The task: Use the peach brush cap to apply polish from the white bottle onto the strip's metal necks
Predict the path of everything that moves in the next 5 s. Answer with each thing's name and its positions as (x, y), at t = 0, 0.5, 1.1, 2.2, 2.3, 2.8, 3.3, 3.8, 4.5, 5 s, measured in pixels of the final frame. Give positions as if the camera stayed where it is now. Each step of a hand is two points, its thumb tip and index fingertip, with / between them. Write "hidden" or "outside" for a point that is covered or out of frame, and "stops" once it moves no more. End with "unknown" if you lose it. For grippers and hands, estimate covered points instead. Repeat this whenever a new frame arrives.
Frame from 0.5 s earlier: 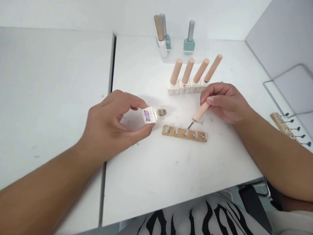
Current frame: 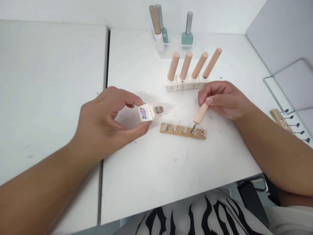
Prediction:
white polish bottle with purple flower label: (147, 112) (147, 112) (147, 112) (147, 111) (147, 111) (147, 112) (147, 112) (149, 112) (154, 113) (154, 114)
peach brush cap: (202, 112) (201, 111) (197, 113) (199, 109) (199, 109) (198, 108) (200, 109) (202, 100) (190, 104) (195, 101)
left hand: (147, 119)/(141, 109) (149, 118)/(141, 109) (151, 120)/(141, 109) (148, 119)/(141, 109) (148, 119)/(141, 108) (150, 119)/(141, 109) (148, 119)/(141, 109) (149, 119)/(144, 110) (151, 117)/(148, 114) (152, 118)/(146, 112)
right hand: (203, 103)/(203, 103) (202, 103)/(203, 102) (200, 105)/(201, 105) (201, 101)/(202, 101) (202, 101)/(203, 100) (202, 100)/(203, 99) (204, 100)/(203, 100) (208, 90)/(207, 90) (204, 104)/(200, 100) (208, 96)/(205, 97)

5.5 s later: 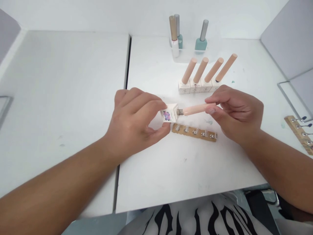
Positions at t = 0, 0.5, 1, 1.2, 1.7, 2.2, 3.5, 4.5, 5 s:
white polish bottle with purple flower label: (171, 114) (171, 112) (171, 112) (171, 113) (169, 113) (166, 112) (162, 111) stops
peach brush cap: (198, 109) (195, 108) (194, 109) (198, 108) (207, 103) (209, 104) (213, 118) (213, 120) (213, 120)
left hand: (167, 117)/(165, 113) (166, 115)/(166, 114) (166, 115)/(167, 114) (166, 115)/(167, 113) (167, 117)/(165, 112) (163, 117)/(161, 112) (161, 118)/(157, 110) stops
right hand: (208, 107)/(206, 108) (205, 106)/(204, 107) (203, 105)/(202, 106) (208, 103)/(205, 104) (216, 95)/(217, 98) (216, 95)/(220, 98) (218, 108)/(218, 110) (220, 110)/(219, 112) (218, 110)/(217, 113)

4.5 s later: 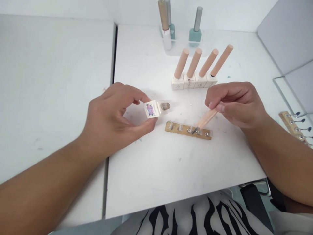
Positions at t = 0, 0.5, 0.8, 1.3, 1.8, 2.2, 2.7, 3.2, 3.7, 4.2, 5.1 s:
white polish bottle with purple flower label: (154, 108) (154, 109) (154, 109) (154, 109) (157, 111) (159, 112) (160, 111) (161, 109) stops
peach brush cap: (207, 117) (207, 118) (206, 117) (206, 117) (211, 106) (212, 99) (208, 97) (192, 100) (184, 102) (185, 104) (195, 99)
left hand: (154, 115)/(148, 107) (152, 115)/(148, 107) (153, 115)/(148, 108) (153, 115)/(148, 108) (154, 116)/(152, 110) (157, 117)/(154, 112) (158, 116)/(155, 111) (159, 114)/(157, 109) stops
right hand: (214, 107)/(213, 109) (212, 107)/(212, 110) (208, 105)/(210, 108) (209, 106)/(211, 109) (219, 92)/(217, 95) (227, 85)/(223, 90) (219, 89)/(217, 88) (202, 95)/(199, 95) (191, 99)/(187, 100) (194, 102)/(191, 105) (205, 91)/(204, 97)

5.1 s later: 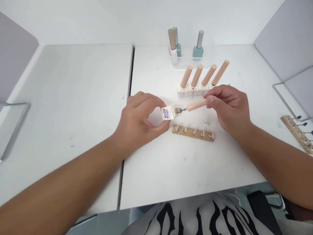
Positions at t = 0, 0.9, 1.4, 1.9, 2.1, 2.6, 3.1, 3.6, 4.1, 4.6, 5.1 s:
peach brush cap: (198, 104) (201, 112) (200, 114) (200, 114) (201, 112) (201, 112) (201, 112) (202, 113) (201, 115) (202, 112) (204, 103)
left hand: (166, 117)/(166, 113) (162, 118)/(159, 112) (163, 117)/(159, 113) (162, 119)/(159, 113) (161, 119)/(158, 112) (163, 119)/(159, 112) (162, 118)/(160, 112) (162, 119)/(160, 113) (162, 118)/(160, 112) (163, 118)/(161, 113) (165, 119)/(164, 114)
right hand: (207, 98)/(206, 102) (204, 101)/(206, 108) (204, 105)/(205, 109) (205, 105)/(205, 108) (206, 103)/(206, 106) (206, 104)/(206, 107) (207, 103)/(206, 106) (208, 104)/(207, 106) (207, 106)/(206, 107) (208, 104)/(207, 106) (213, 94)/(212, 97)

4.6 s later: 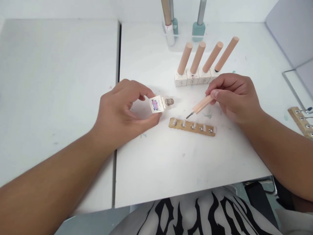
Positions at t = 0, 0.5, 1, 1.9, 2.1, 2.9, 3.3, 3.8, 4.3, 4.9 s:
white polish bottle with purple flower label: (158, 104) (163, 105) (164, 104) (164, 100) (165, 101) stops
peach brush cap: (203, 104) (205, 93) (195, 95) (188, 96) (187, 96) (193, 93) (193, 93) (191, 96) (195, 94) (192, 100)
left hand: (157, 110)/(154, 105) (160, 111)/(159, 106) (164, 110)/(160, 105) (163, 106)/(161, 100) (164, 107)/(161, 101) (165, 107)/(169, 98) (163, 107)/(167, 98) (164, 109)/(168, 99) (166, 109)/(169, 101) (165, 108)/(166, 99)
right hand: (210, 94)/(210, 96) (217, 81)/(216, 84) (207, 87)/(202, 89) (195, 91)/(193, 93) (194, 92)/(191, 94) (194, 92)/(191, 91) (195, 93)/(194, 93) (194, 94)/(194, 94) (198, 90)/(198, 94) (196, 105)/(195, 103)

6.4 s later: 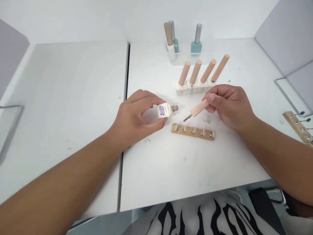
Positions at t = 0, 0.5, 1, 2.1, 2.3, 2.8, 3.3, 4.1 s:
peach brush cap: (201, 106) (206, 96) (201, 100) (191, 105) (191, 105) (198, 101) (205, 100) (199, 116)
right hand: (205, 95)/(206, 104) (214, 90)/(210, 94) (205, 97)/(202, 98) (194, 103)/(195, 105) (193, 103)/(193, 105) (203, 96)/(201, 101) (210, 88)/(212, 100) (200, 106)/(206, 115)

